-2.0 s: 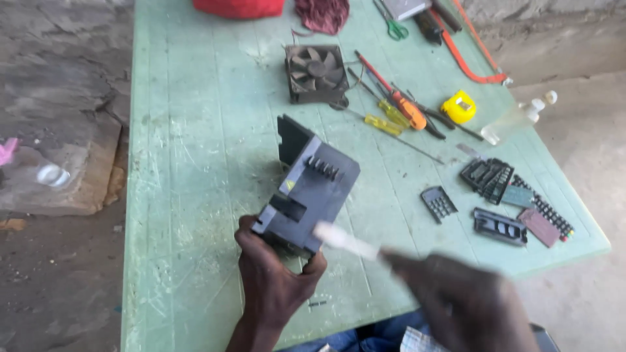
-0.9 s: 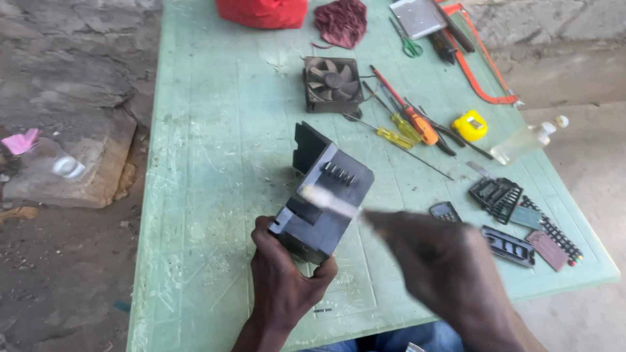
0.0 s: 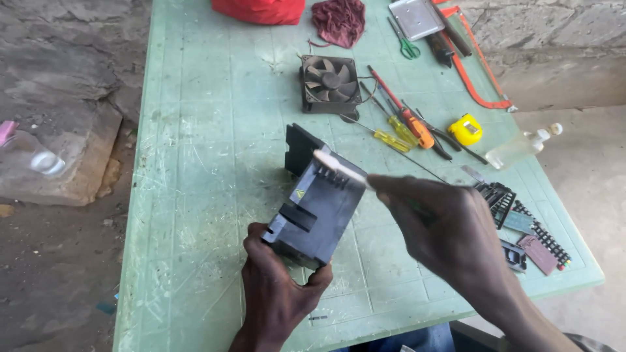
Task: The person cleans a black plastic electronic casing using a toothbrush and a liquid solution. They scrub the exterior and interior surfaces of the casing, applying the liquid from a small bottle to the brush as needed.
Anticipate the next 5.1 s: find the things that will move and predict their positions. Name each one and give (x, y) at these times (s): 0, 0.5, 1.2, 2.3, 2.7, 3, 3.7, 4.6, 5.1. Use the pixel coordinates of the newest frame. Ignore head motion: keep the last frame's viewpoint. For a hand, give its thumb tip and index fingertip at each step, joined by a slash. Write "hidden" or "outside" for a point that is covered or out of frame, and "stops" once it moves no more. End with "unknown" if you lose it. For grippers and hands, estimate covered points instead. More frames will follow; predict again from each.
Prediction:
black plastic casing: (315, 198) (326, 199) (340, 223) (351, 215) (352, 216) (346, 217) (352, 214) (365, 226) (367, 228)
white and green toothbrush: (370, 183) (392, 209) (393, 230) (369, 211) (433, 234) (384, 212) (397, 207) (413, 235) (430, 254)
left hand: (323, 267)/(267, 237) (316, 289)/(280, 239) (297, 192)/(292, 193) (288, 209)/(295, 194) (286, 213)/(294, 197) (288, 215)/(295, 197) (288, 210)/(297, 193) (303, 223)/(312, 197) (305, 220)/(312, 196)
right hand: (389, 203)/(373, 187) (411, 234)/(394, 201) (409, 267)/(392, 231) (394, 251)/(367, 215) (455, 271)/(427, 236) (406, 248)/(381, 214) (422, 242)/(399, 211) (438, 272)/(413, 237) (462, 294)/(430, 256)

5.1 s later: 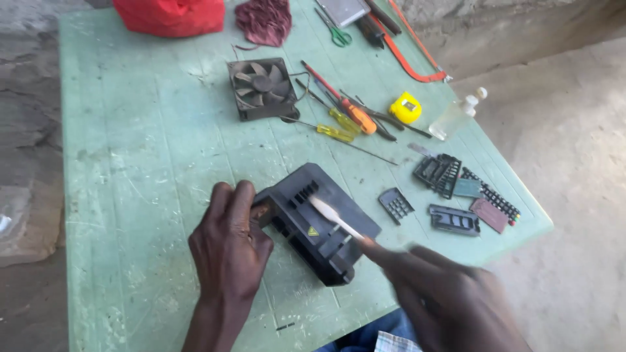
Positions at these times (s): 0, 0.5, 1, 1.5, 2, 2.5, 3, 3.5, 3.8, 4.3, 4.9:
black plastic casing: (315, 223) (312, 218) (317, 219) (308, 218) (312, 223) (310, 221) (316, 225) (315, 220) (301, 204) (322, 223) (322, 227)
white and green toothbrush: (364, 240) (349, 218) (407, 241) (346, 206) (373, 268) (356, 207) (382, 218) (450, 236) (413, 208) (368, 195) (364, 203)
left hand: (251, 229)/(249, 204) (251, 233)/(250, 205) (247, 225)/(249, 206) (247, 221)/(250, 204) (244, 222)/(246, 208) (244, 221)/(247, 208) (254, 202)/(247, 203) (260, 224)/(211, 179) (355, 239)/(263, 191) (328, 274)/(293, 194) (322, 274)/(294, 204)
right hand: (399, 272)/(362, 241) (366, 246)/(350, 220) (422, 272)/(399, 245) (365, 238)/(348, 208) (400, 290)/(377, 264) (376, 235)/(359, 211) (399, 246)/(372, 223) (477, 253)/(438, 241) (441, 234)/(416, 209) (390, 213)/(368, 197) (394, 201)/(375, 190)

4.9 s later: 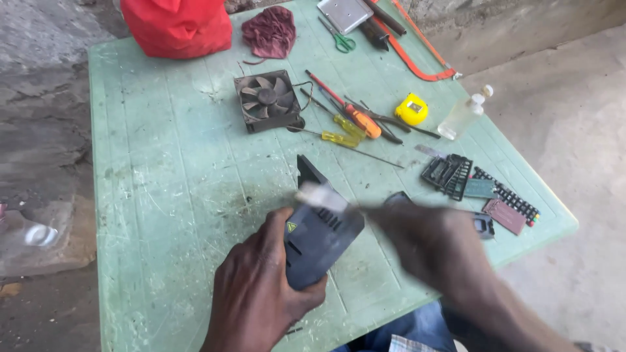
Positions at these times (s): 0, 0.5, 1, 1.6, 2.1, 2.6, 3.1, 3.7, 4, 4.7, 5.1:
black plastic casing: (319, 233) (318, 232) (321, 240) (319, 239) (320, 240) (317, 242) (316, 241) (326, 242) (327, 243) (331, 234) (282, 201)
white and green toothbrush: (356, 208) (358, 186) (383, 175) (394, 288) (402, 292) (413, 258) (407, 257) (391, 235) (386, 203) (388, 157) (437, 207)
left hand: (320, 278)/(291, 211) (316, 280)/(295, 214) (320, 284)/(303, 215) (316, 291)/(298, 221) (314, 291)/(298, 221) (311, 291)/(292, 218) (310, 293)/(289, 217) (315, 291)/(298, 222) (318, 295)/(305, 223) (316, 295)/(314, 215) (250, 252)/(281, 237)
right hand: (386, 206)/(367, 195) (379, 205)/(359, 192) (396, 187)/(383, 175) (408, 322)/(387, 290) (413, 331)/(393, 298) (425, 284)/(413, 263) (420, 284)/(412, 265) (406, 252)/(386, 229) (413, 215)/(390, 200) (406, 176)/(386, 163) (455, 227)/(442, 214)

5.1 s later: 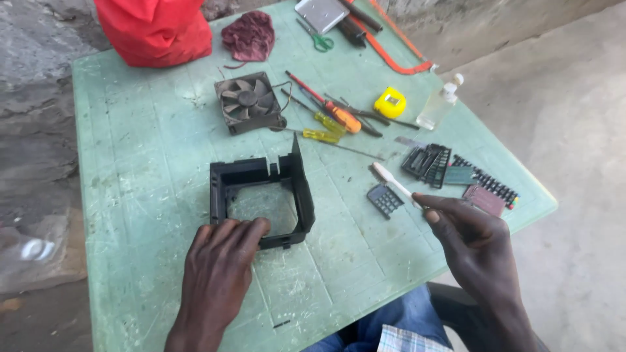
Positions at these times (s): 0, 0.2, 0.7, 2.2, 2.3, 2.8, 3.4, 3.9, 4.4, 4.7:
black plastic casing: (262, 198) (262, 201) (257, 200) (257, 202) (256, 202) (259, 203) (257, 204) (266, 201) (251, 219) (248, 221)
white and green toothbrush: (411, 196) (401, 210) (367, 218) (346, 179) (345, 180) (344, 165) (359, 136) (347, 152) (415, 208) (369, 170)
left hand: (234, 250)/(263, 234) (257, 264)/(261, 231) (291, 235)/(299, 246) (282, 241)/(296, 249) (283, 240)/(295, 249) (286, 242)/(297, 249) (292, 241)/(295, 250) (296, 245)/(300, 253) (244, 281)/(256, 265) (256, 308)/(168, 245)
right hand: (428, 214)/(416, 202) (418, 226)/(408, 209) (374, 227)/(368, 215) (356, 181)/(349, 178) (354, 187)/(348, 184) (348, 167)/(342, 160) (363, 140)/(356, 138) (364, 152)/(354, 149) (430, 217)/(424, 208) (375, 186)/(366, 191)

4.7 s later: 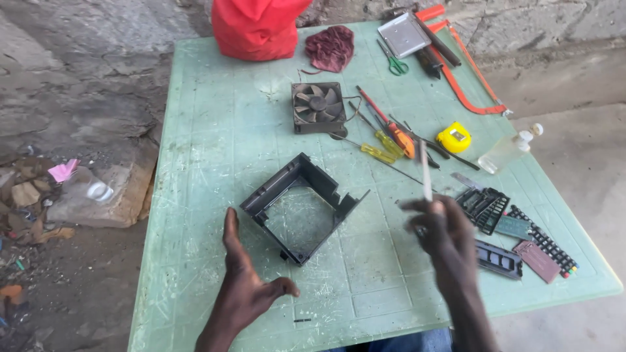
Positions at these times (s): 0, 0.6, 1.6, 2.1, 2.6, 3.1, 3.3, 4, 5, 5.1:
black plastic casing: (301, 209) (291, 234) (303, 242) (307, 244) (305, 236) (305, 236) (305, 236) (310, 231) (286, 226) (283, 227)
white and green toothbrush: (427, 192) (379, 248) (363, 230) (355, 215) (443, 257) (450, 250) (450, 256) (441, 276) (397, 264) (397, 264)
left hand: (294, 289)/(226, 212) (269, 216)/(267, 176) (267, 233)/(271, 198) (270, 231)/(275, 198) (267, 209)/(243, 171) (57, 266)/(155, 248) (148, 272)/(173, 204) (272, 275)/(283, 268) (225, 203)/(244, 215) (226, 201)/(250, 210)
right hand: (430, 208)/(418, 211) (390, 268)/(379, 243) (377, 248)/(363, 228) (371, 226)/(356, 211) (459, 275)/(450, 257) (464, 266)/(456, 246) (463, 274)/(453, 251) (456, 296)/(445, 272) (477, 234)/(495, 213) (516, 203)/(553, 183)

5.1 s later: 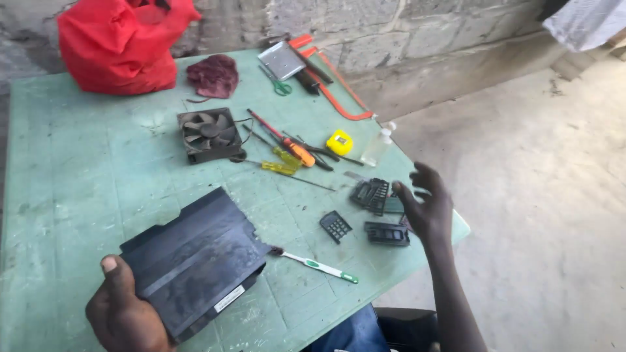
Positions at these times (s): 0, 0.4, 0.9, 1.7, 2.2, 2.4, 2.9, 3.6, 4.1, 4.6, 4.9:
black plastic casing: (194, 264) (212, 252) (205, 257) stops
white and green toothbrush: (313, 264) (313, 264) (313, 264) (313, 264) (313, 264) (313, 264) (313, 264) (336, 254) (269, 253) (212, 294) (224, 263)
small clear bottle with white cap: (376, 148) (382, 141) (222, 208) (195, 216) (274, 189) (326, 174) (344, 166) (319, 178) stops
left hand: (112, 253)/(149, 255) (120, 258)/(138, 292) (97, 271)/(123, 312) (92, 271)/(125, 310) (93, 273)/(141, 301) (99, 268)/(128, 311) (100, 265)/(122, 307) (93, 270)/(116, 310) (98, 275)/(126, 315) (71, 314)/(160, 269) (80, 327)/(157, 257)
right hand: (391, 186)/(411, 166) (371, 147)/(381, 146) (256, 195)/(195, 203) (237, 202)/(173, 219) (277, 205)/(273, 177) (323, 184)/(327, 171) (349, 180)/(362, 156) (355, 265)/(348, 255) (278, 264)/(270, 251) (242, 297)/(223, 276) (246, 267)/(226, 259)

